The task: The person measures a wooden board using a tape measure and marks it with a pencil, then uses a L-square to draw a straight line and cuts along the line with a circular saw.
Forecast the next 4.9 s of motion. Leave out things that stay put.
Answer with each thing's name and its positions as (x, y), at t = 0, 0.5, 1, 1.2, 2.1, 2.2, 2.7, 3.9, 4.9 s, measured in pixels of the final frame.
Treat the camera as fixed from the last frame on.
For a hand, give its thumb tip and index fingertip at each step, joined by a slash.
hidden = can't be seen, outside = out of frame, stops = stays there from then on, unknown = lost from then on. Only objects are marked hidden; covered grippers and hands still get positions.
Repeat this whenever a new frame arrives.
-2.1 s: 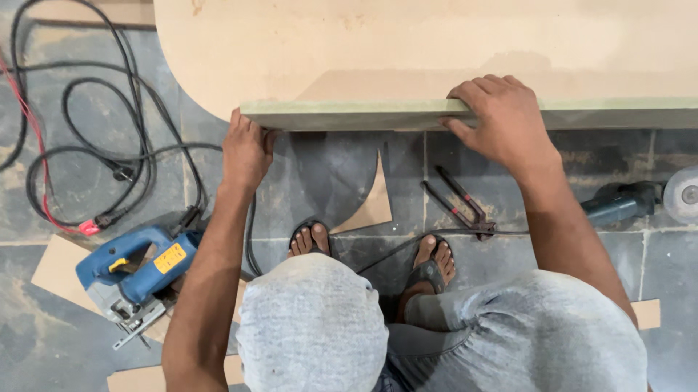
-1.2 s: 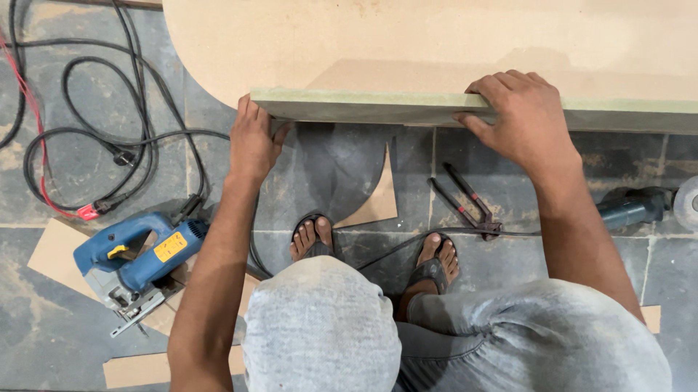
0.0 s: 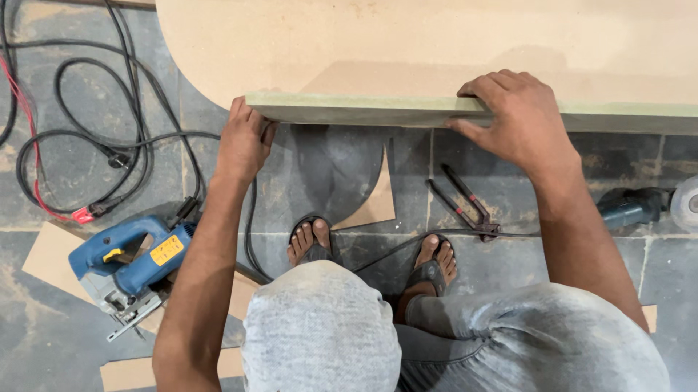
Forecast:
long green MDF strip: (534, 112) (536, 112) (595, 133) stops
left hand: (272, 125)/(270, 106) (272, 125)/(271, 105) (244, 134)/(232, 97) (253, 143)/(243, 116) unknown
right hand: (454, 125)/(466, 92) (444, 121)/(453, 91) (493, 89)/(518, 19) outside unknown

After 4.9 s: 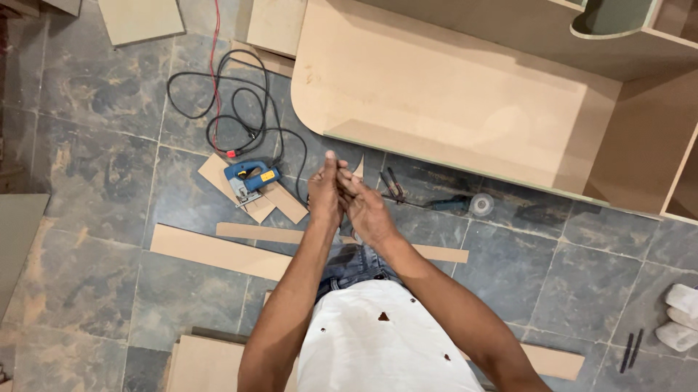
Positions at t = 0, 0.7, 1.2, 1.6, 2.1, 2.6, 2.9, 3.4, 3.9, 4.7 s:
left hand: (333, 156)/(346, 163) (333, 163)/(344, 171) (321, 162)/(334, 178) (324, 167)/(334, 179) (303, 169)/(331, 180) (317, 159)/(332, 177) (330, 167)/(340, 179) (328, 170)/(343, 157) (233, 154)/(223, 119) outside
right hand: (358, 179)/(340, 171) (351, 187)/(337, 179) (339, 196)/(336, 212) (339, 194)/(329, 199) (335, 198)/(337, 214) (334, 203)/(333, 212) (330, 210)/(328, 191) (331, 166)/(323, 151) (237, 130)/(203, 145) outside

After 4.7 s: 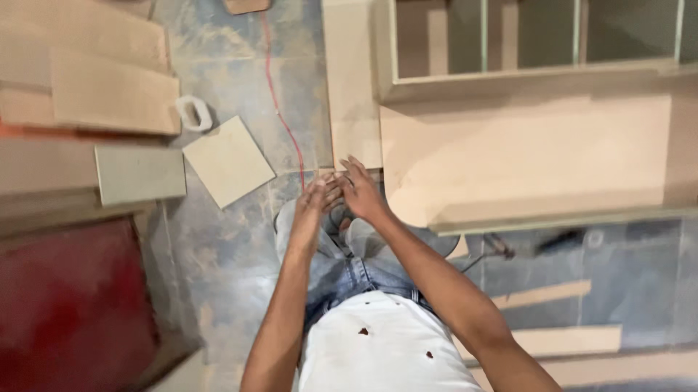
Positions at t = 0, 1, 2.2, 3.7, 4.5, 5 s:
left hand: (320, 186)/(330, 180) (335, 170)/(323, 171) (362, 179)/(358, 176) (380, 174)/(377, 178) (378, 183)/(378, 185) (374, 184)/(376, 184)
right hand: (342, 183)/(342, 166) (376, 247)/(372, 257) (315, 130)/(321, 120) (376, 183)/(379, 173) (380, 190)/(377, 184) (378, 189)/(375, 186)

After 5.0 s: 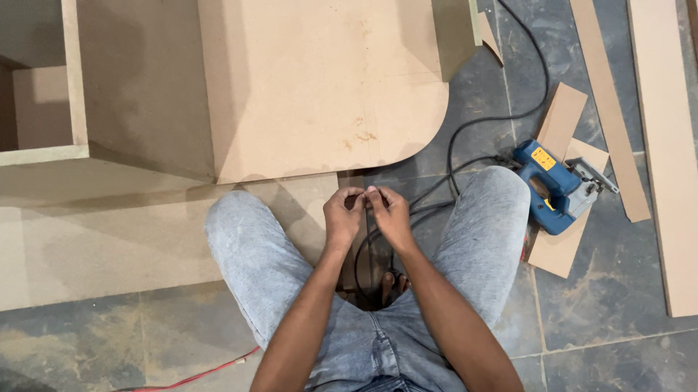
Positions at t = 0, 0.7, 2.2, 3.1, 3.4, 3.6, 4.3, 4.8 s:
left hand: (362, 195)/(361, 191) (364, 203)/(358, 202) (359, 200)/(351, 200) (358, 197)/(351, 198) (358, 199)/(351, 199) (364, 197)/(357, 196) (381, 205)/(376, 201) (377, 271)/(391, 247)
right hand: (372, 188)/(366, 195) (369, 190)/(368, 203) (362, 188)/(368, 200) (361, 188)/(365, 201) (363, 191)/(365, 202) (371, 190)/(371, 199) (419, 203)/(409, 207) (426, 199)/(413, 202)

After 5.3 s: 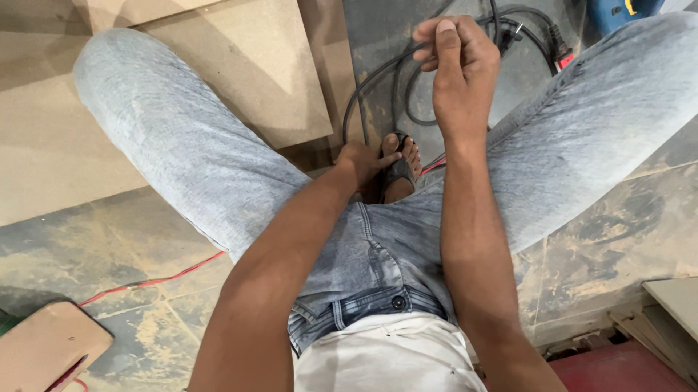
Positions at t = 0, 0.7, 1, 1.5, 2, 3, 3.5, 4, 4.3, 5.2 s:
left hand: (362, 185)/(398, 155) (380, 152)/(397, 100) (378, 116)/(387, 52) (312, 19)/outside (306, 7)/outside (304, 7)/(292, 16) (306, 3)/(302, 0) outside outside (319, 6)/(318, 2)
right hand: (448, 23)/(421, 31) (440, 20)/(415, 29) (432, 18)/(410, 24) (340, 10)/outside outside/(311, 4) (326, 36)/(301, 7) (339, 11)/outside (339, 16)/(341, 14) (339, 19)/(345, 19) (339, 24)/(343, 29)

